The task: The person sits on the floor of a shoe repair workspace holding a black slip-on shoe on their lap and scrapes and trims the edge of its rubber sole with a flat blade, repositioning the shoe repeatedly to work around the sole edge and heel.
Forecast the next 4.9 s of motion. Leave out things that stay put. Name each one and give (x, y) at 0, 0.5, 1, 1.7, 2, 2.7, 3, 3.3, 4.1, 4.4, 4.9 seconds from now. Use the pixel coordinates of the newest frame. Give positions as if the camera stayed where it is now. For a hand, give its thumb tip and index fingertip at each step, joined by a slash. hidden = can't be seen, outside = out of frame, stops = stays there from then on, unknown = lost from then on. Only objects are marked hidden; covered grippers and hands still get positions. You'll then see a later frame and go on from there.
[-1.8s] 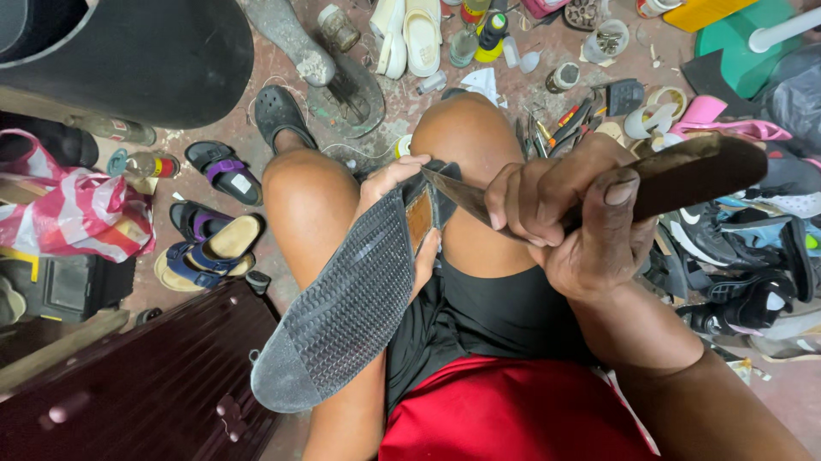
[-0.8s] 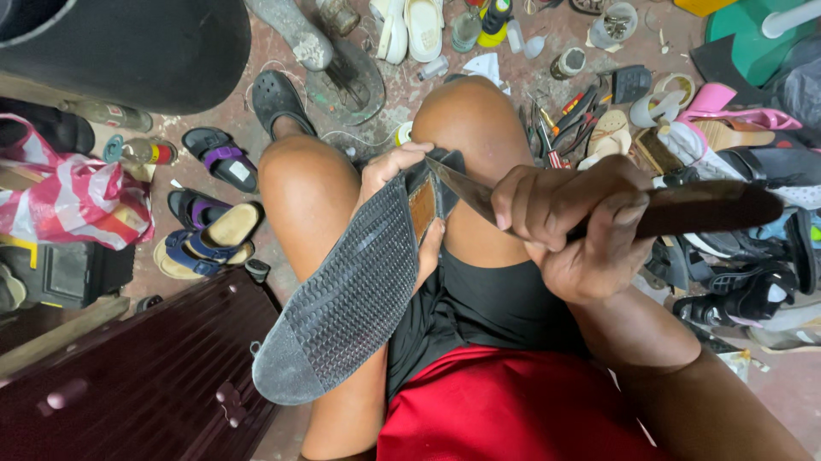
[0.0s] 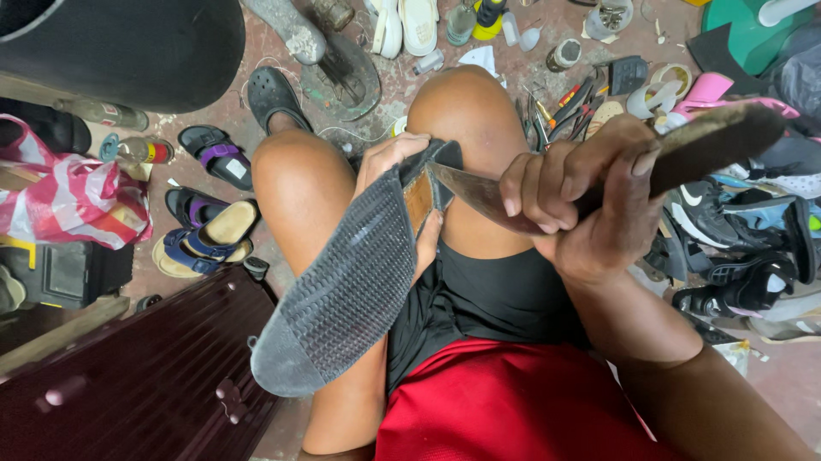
flat curved metal blade: (593, 190) (589, 191) (590, 198) (594, 207) (595, 205) (598, 204) (607, 217) (604, 213) stops
left hand: (436, 210)/(416, 139) (438, 213)/(417, 143) (442, 215)/(420, 146) (441, 213)/(422, 146) (447, 212)/(426, 146) (449, 212)/(431, 148) (452, 214)/(433, 149) (451, 219)/(426, 149) (453, 217)/(430, 153) stops
right hand: (658, 159)/(579, 185) (653, 157)/(579, 189) (646, 156)/(575, 197) (648, 174)/(578, 205) (647, 168)/(578, 207) (649, 171)/(581, 206) (657, 181)/(590, 215) (650, 174)/(583, 215) (639, 170)/(573, 210) (633, 180)/(569, 217) (633, 172)/(568, 215)

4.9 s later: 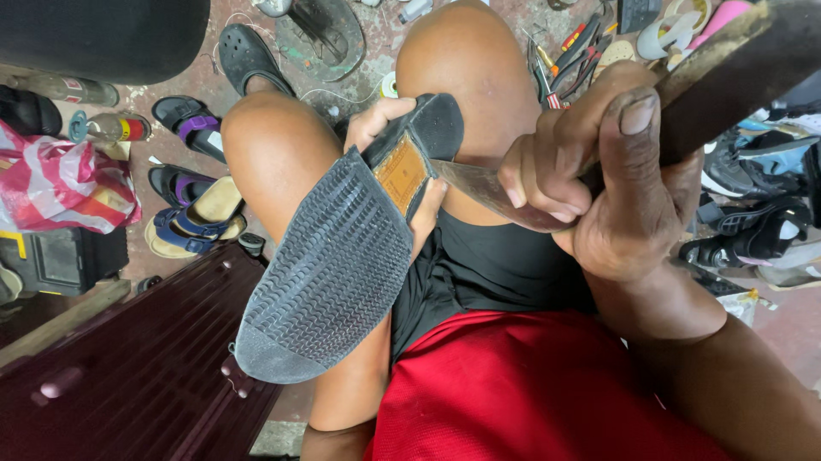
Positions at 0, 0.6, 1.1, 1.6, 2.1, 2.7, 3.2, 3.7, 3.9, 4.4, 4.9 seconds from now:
black slip-on shoe: (351, 233) (352, 232) (350, 226) (354, 233) (361, 229) (358, 225) (356, 227) (356, 231) (341, 236) (315, 281) (323, 275)
flat curved metal blade: (611, 159) (606, 157) (607, 164) (606, 157) (612, 175) (595, 174) (587, 204) (576, 224) (600, 215) (404, 139) (355, 157)
left hand: (442, 182)/(407, 107) (447, 175)/(404, 107) (441, 174)/(399, 111) (449, 176)/(406, 107) (451, 171)/(403, 109) (452, 154)/(401, 109) (444, 152)/(394, 113) (459, 159)/(401, 115) (445, 159)/(385, 117) (349, 171)/(275, 139) (321, 170)/(267, 143)
right hand: (655, 102)/(573, 164) (654, 113)/(570, 160) (642, 116)/(567, 174) (651, 109)/(570, 157) (644, 143)/(574, 173) (625, 153)/(558, 169) (622, 197)/(547, 230) (630, 234)/(547, 228) (662, 230)/(562, 239) (343, 173)/(360, 162) (336, 163)/(356, 158)

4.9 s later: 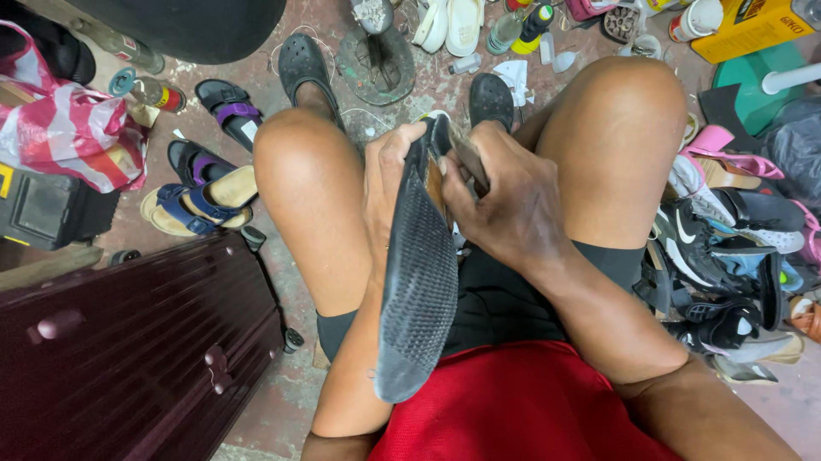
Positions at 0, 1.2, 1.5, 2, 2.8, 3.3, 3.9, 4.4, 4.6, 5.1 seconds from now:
black slip-on shoe: (419, 256) (421, 251) (340, 220) (318, 213) (400, 257) (337, 195) (474, 263) (555, 248) (556, 237) (528, 244)
flat curved metal blade: (470, 160) (466, 153) (497, 155) (506, 211) (479, 142) (655, 154) (633, 73) (669, 159) (640, 156) (713, 125)
left hand: (439, 163)/(417, 126) (444, 171)/(431, 130) (441, 190)/(414, 125) (424, 176)/(386, 118) (452, 170)/(437, 130) (458, 212)/(431, 134) (481, 183)/(489, 145) (496, 227)/(515, 184) (557, 227)/(484, 153) (536, 221)/(480, 149)
right hand: (448, 162)/(471, 161) (451, 162)/(467, 160) (462, 179)/(471, 190) (475, 225)/(485, 224) (447, 160)/(458, 135) (716, 96)/(644, 113) (729, 100)/(697, 81) (685, 224)/(702, 189) (658, 210)/(662, 193) (664, 185)/(723, 126)

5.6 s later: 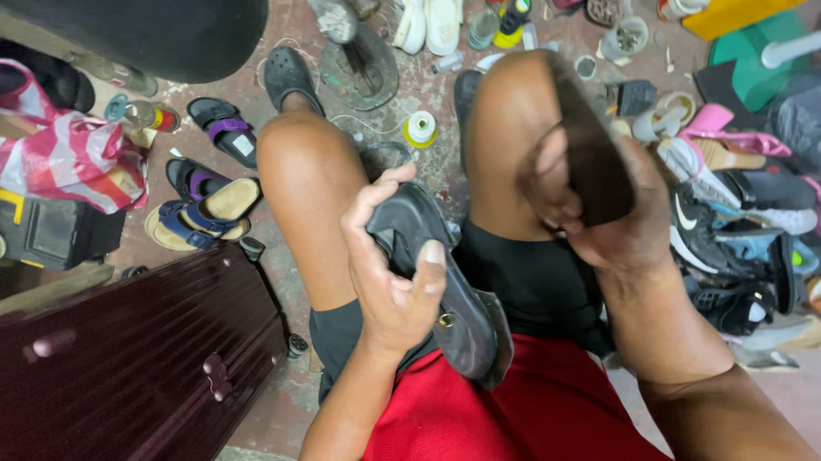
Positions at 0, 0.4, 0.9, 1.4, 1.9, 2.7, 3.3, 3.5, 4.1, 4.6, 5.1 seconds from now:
black slip-on shoe: (441, 282) (366, 287) (346, 291) (369, 307) (388, 314) (406, 313) (405, 295) (408, 292) (409, 290) stops
flat curved metal blade: (590, 147) (444, 139) (388, 163) (392, 194) (404, 197) (431, 201) (442, 191) (438, 189) (457, 188) (458, 191) (462, 193)
left hand: (435, 240)/(388, 188) (351, 242)/(286, 186) (324, 227)/(298, 173) (349, 259)/(331, 210) (371, 264)/(344, 218) (384, 259)/(361, 217) (383, 238)/(364, 201) (387, 236)/(371, 199) (385, 232)/(371, 200) (383, 230)/(369, 198) (388, 233)/(376, 201)
right hand: (624, 132)/(556, 175) (445, 152)/(436, 138) (369, 131)/(381, 171) (354, 187)/(396, 193) (370, 196)/(406, 199) (390, 207)/(424, 204) (402, 202)/(439, 198) (398, 185)/(428, 188) (408, 207)/(445, 201) stops

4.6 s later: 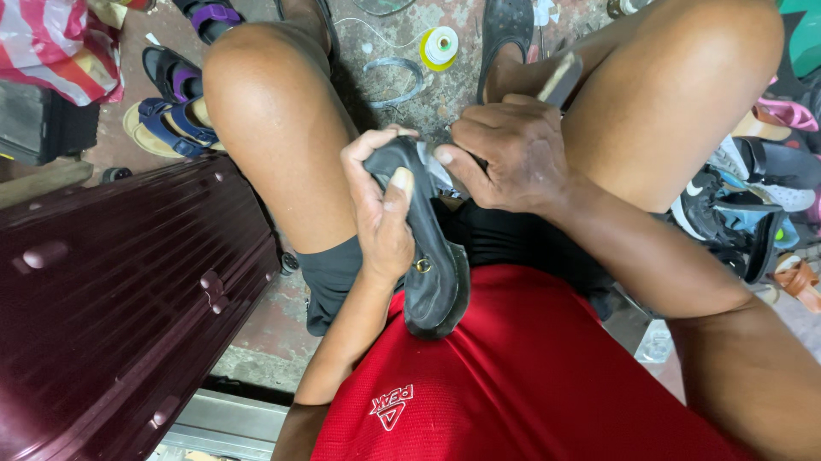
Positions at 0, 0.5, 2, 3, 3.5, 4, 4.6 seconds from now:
flat curved metal blade: (490, 141) (493, 143) (509, 145) (517, 151) (514, 152) (518, 154) (523, 155)
left hand: (405, 176)/(392, 136) (409, 179)/(399, 140) (417, 168)/(408, 136) (413, 165)/(407, 137) (418, 164)/(410, 132) (414, 161)/(410, 137) (413, 157)/(411, 133)
right hand: (437, 152)/(476, 152) (436, 152)/(474, 154) (446, 162)/(483, 156) (455, 181)/(485, 165) (447, 164)/(483, 158) (452, 176)/(492, 168) (455, 183)/(495, 170)

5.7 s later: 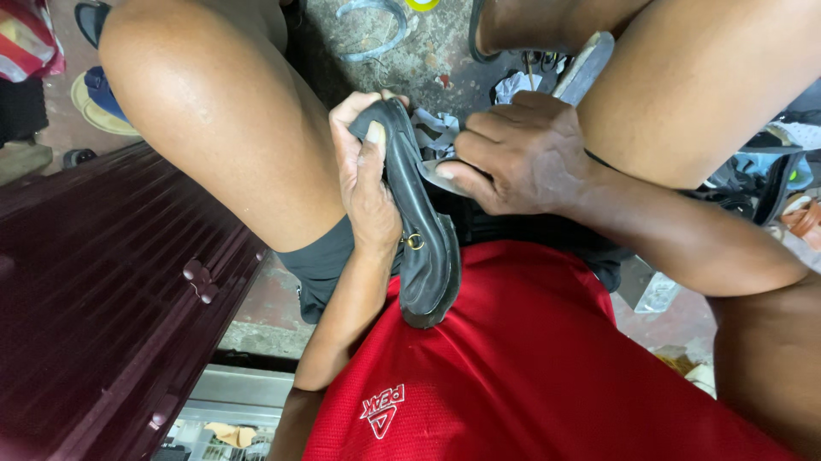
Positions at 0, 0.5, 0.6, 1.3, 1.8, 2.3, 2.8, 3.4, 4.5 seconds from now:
black slip-on shoe: (416, 213) (399, 215) (399, 231) (415, 286) (403, 290) (410, 332) (382, 322) (382, 275) (620, 330)
flat curved metal blade: (513, 136) (500, 107) (476, 156) (489, 172) (483, 181) (479, 224) (472, 241) (504, 192) (653, 267)
left hand: (375, 128)/(374, 96) (365, 139)/(347, 90) (414, 177)/(344, 104) (388, 240)/(368, 161) (395, 252)/(345, 173) (411, 302)/(345, 221) (344, 280)/(299, 186) (375, 223)/(303, 153) (699, 267)/(679, 94)
right hand: (437, 175)/(482, 159) (514, 48)/(472, 110) (504, 91)/(446, 146) (435, 230)/(432, 162) (442, 234)/(428, 167) (431, 279)/(424, 218) (501, 240)/(431, 225) (472, 194)/(467, 194) (640, 224)/(703, 176)

